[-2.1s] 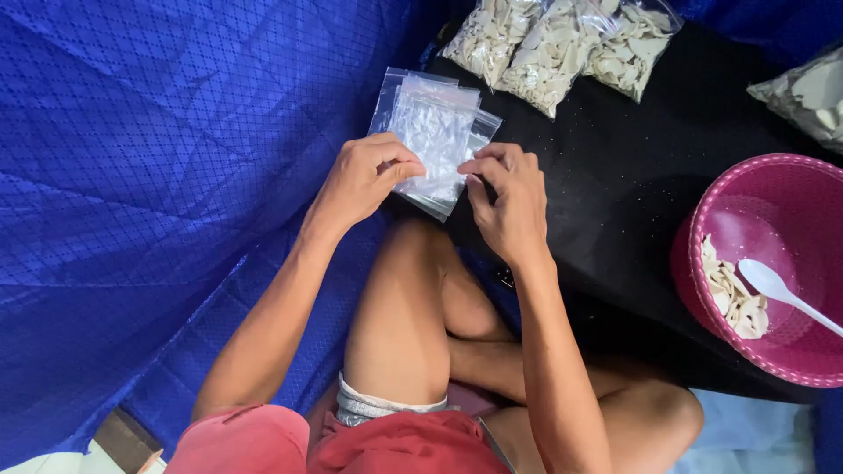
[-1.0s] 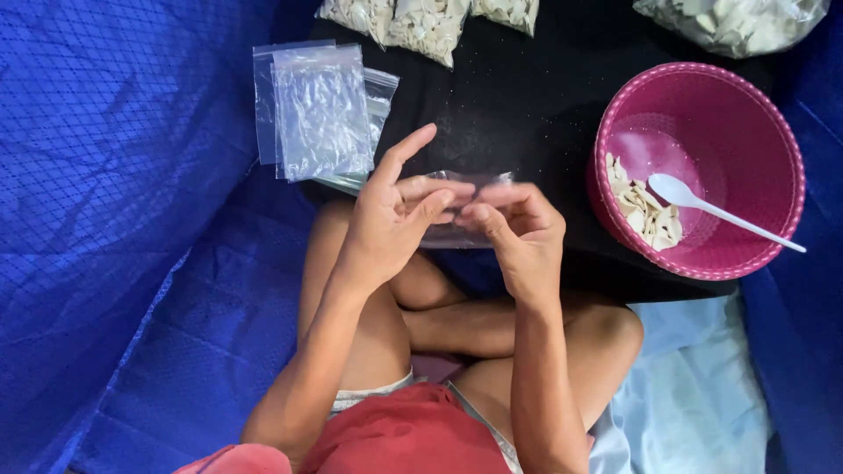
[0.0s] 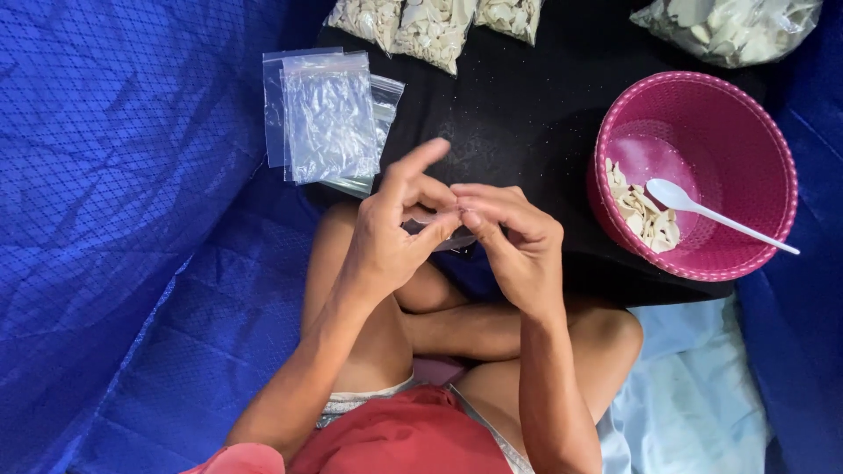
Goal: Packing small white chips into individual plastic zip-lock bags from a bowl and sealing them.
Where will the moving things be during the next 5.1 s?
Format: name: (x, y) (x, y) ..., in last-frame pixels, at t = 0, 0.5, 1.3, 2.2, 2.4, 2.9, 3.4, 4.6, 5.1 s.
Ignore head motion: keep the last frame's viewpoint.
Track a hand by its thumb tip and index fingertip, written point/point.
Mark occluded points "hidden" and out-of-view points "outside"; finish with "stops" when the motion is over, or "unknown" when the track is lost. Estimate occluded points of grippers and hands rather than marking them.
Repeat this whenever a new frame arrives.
clear zip-lock bag: (450, 226) (486, 141) (477, 149) stops
clear zip-lock bag: (329, 118) (329, 118) (337, 123) (342, 137) (341, 141) (310, 111) (413, 203) (455, 218) (460, 210)
left hand: (458, 214)/(438, 143) (373, 175)/(370, 164) (326, 156)/(325, 156) (364, 176)/(341, 169) (363, 169)/(345, 167) (259, 92)/(254, 90) (407, 237)/(385, 101) (453, 200)/(452, 190) (457, 201)/(451, 189)
right hand: (464, 211)/(456, 201) (563, 115)/(580, 101) (378, 175)/(382, 123) (378, 171)/(390, 115) (373, 171)/(385, 130) (371, 197)/(374, 162) (452, 186)/(461, 180) (499, 194)/(498, 191) (497, 193)/(504, 181)

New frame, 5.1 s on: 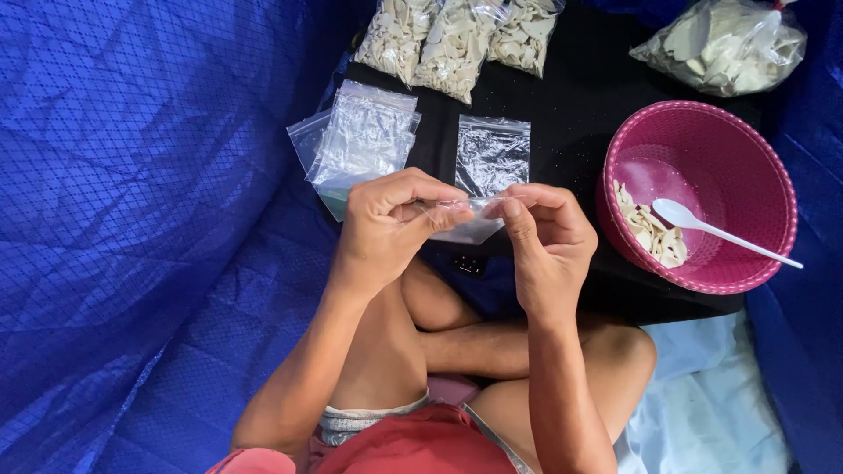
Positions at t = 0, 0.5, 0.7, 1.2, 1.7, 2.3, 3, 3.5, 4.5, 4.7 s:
clear zip-lock bag: (470, 219) (465, 222) (542, 115) (491, 161) (491, 154) (486, 148) stops
clear zip-lock bag: (364, 137) (364, 137) (364, 137) (364, 137) (364, 137) (316, 147) (297, 141) (318, 241) (308, 232) (295, 234)
bunch of empty zip-lock bags: (316, 142) (316, 142) (316, 142) (316, 142) (316, 142) (316, 142) (316, 142) (316, 142) (295, 222) (304, 221)
left hand: (469, 208)/(464, 197) (475, 196)/(472, 191) (485, 146)/(496, 132) (462, 194)/(466, 190) (356, 200)/(358, 152) (338, 179)/(339, 182) (330, 115)/(326, 104) (321, 198)/(321, 175) (310, 209)/(295, 212) (318, 224)/(293, 188)
right hand: (504, 203)/(510, 194) (481, 206)/(487, 177) (554, 147)/(554, 132) (523, 198)/(510, 194) (481, 202)/(486, 195) (379, 189)/(374, 184) (439, 172)/(428, 149) (355, 216)/(346, 180) (371, 253)/(349, 208) (367, 251)/(345, 209)

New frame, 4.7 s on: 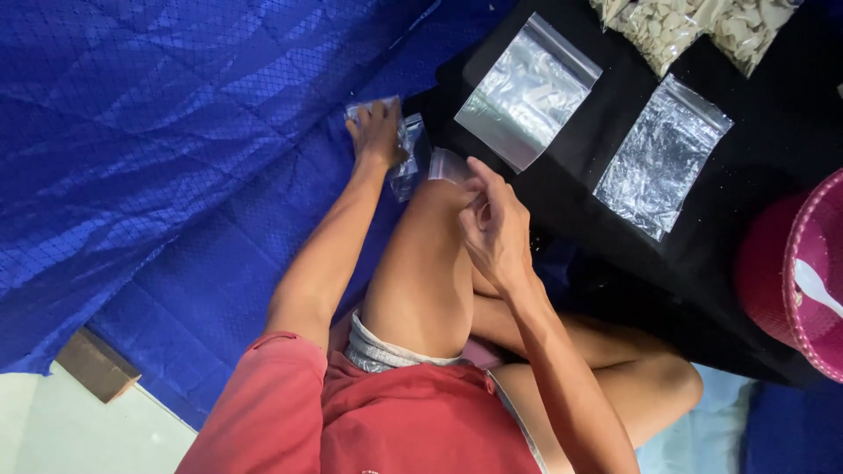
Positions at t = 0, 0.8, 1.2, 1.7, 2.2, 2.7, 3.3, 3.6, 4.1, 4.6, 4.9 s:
clear zip-lock bag: (454, 174) (462, 180) (461, 186) (487, 206) (594, 220) (667, 180) (529, 192) (495, 167) (510, 215) (527, 208) (562, 200)
bunch of empty zip-lock bags: (395, 142) (397, 165) (367, 159) (433, 129) (555, 57) (508, 79) stops
left hand: (403, 151)/(395, 102) (380, 135)/(385, 129) (373, 142)/(373, 124) (503, 90)/(463, 38) (613, 78)/(636, 26) (585, 205)/(600, 169) (494, 198)/(501, 164) (467, 216)/(471, 143) (476, 205)/(484, 163) (483, 200)/(499, 157) (499, 192)/(518, 153)
right hand: (471, 211)/(473, 158) (481, 222)/(477, 173) (483, 227)/(479, 177) (493, 239)/(496, 196) (583, 247)/(626, 202) (618, 219)/(687, 182) (545, 176)/(600, 129) (494, 191)/(557, 126) (512, 198)/(567, 144) (557, 206)/(569, 153) (596, 229)/(614, 183)

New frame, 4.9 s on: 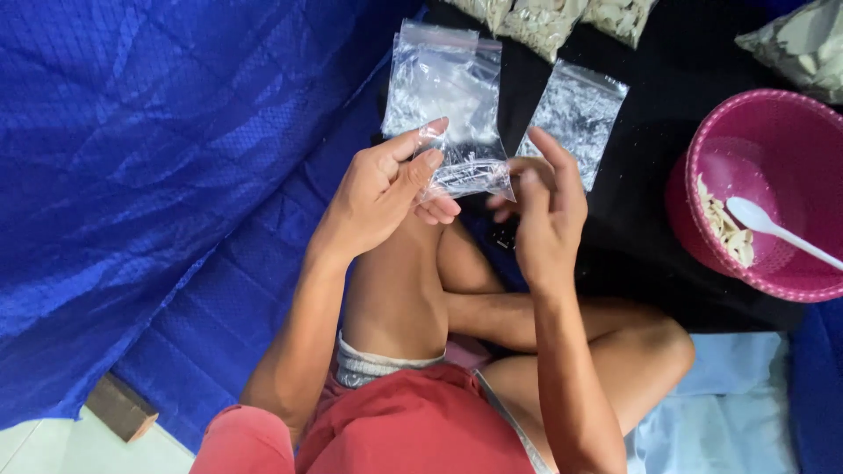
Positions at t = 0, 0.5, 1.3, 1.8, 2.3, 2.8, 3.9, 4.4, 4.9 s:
clear zip-lock bag: (458, 132) (532, 147) (541, 176) (551, 171) (558, 169) (559, 166) (552, 181) (546, 189) (552, 193)
left hand: (434, 157)/(447, 128) (544, 183)/(528, 60) (565, 169)/(559, 160) (565, 156)/(569, 159) (564, 148)/(580, 155) (564, 158)/(577, 153) (548, 151)/(556, 132) (541, 143)/(548, 134) (546, 160)/(534, 152)
right hand: (533, 173)/(536, 133) (575, 168)/(568, 164) (581, 174)/(584, 166) (575, 172)/(590, 183) (586, 168)/(599, 175) (584, 173)/(590, 168) (573, 184)/(591, 192) (588, 185)/(601, 193) (582, 185)/(595, 192)

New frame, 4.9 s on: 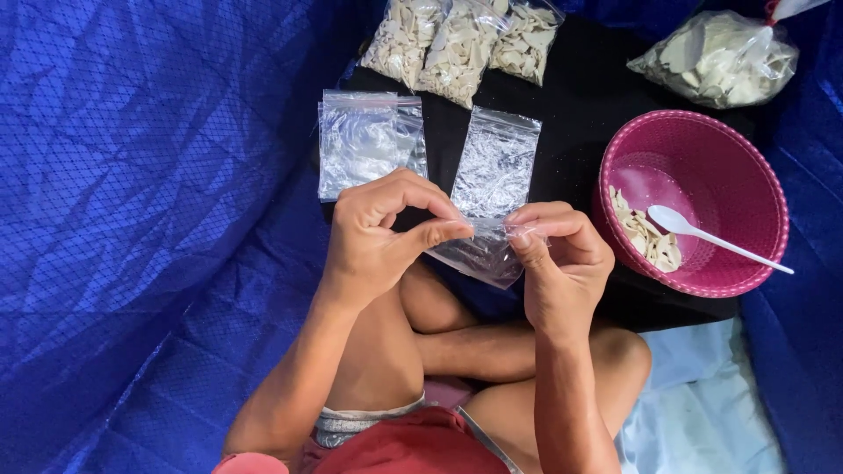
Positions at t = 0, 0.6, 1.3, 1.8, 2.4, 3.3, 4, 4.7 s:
clear zip-lock bag: (481, 250) (479, 239) (471, 238) (474, 233) (473, 233) (521, 238) (537, 111) (594, 161)
left hand: (467, 226)/(454, 220) (469, 231)/(462, 206) (453, 232)/(452, 213) (447, 227)/(446, 212) (446, 226)/(446, 214) (483, 289)/(494, 257) (351, 142)/(313, 119) (384, 157)/(356, 111)
right hand: (508, 234)/(523, 238) (514, 229)/(515, 229) (513, 232)/(510, 224) (520, 237)/(518, 223) (516, 237)/(518, 226) (548, 241)/(580, 198) (572, 124)/(571, 85) (643, 145)/(631, 107)

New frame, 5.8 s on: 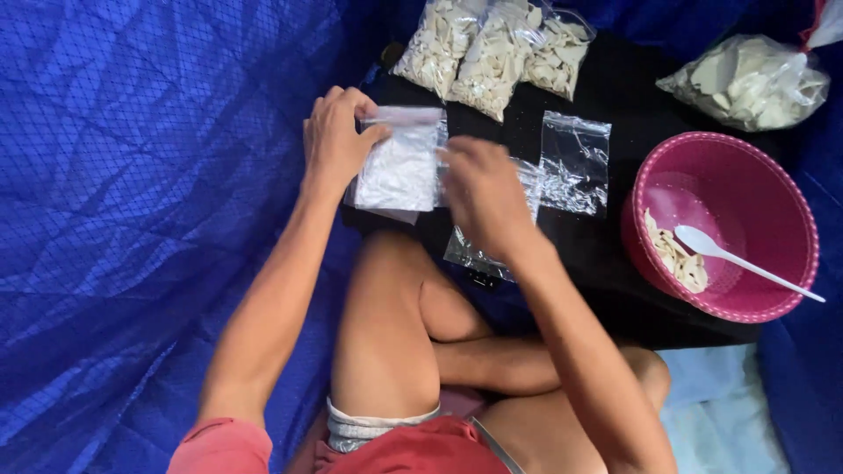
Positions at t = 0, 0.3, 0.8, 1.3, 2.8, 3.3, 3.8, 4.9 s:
clear zip-lock bag: (400, 158) (407, 160) (409, 158) (465, 119) (501, 233) (492, 225) (491, 242) (482, 206)
left hand: (383, 131)/(369, 112) (384, 129)/(385, 126) (412, 159)/(404, 114) (437, 189)/(427, 131) (499, 239)/(500, 127) (491, 215)/(499, 198) (501, 227)/(499, 212) (466, 269)/(471, 275)
right hand: (454, 182)/(445, 151) (425, 196)/(425, 173) (429, 130)/(428, 133) (532, 114)/(525, 105) (550, 225)/(592, 166) (538, 223)/(527, 216) (544, 225)/(539, 214) (524, 159)/(515, 155)

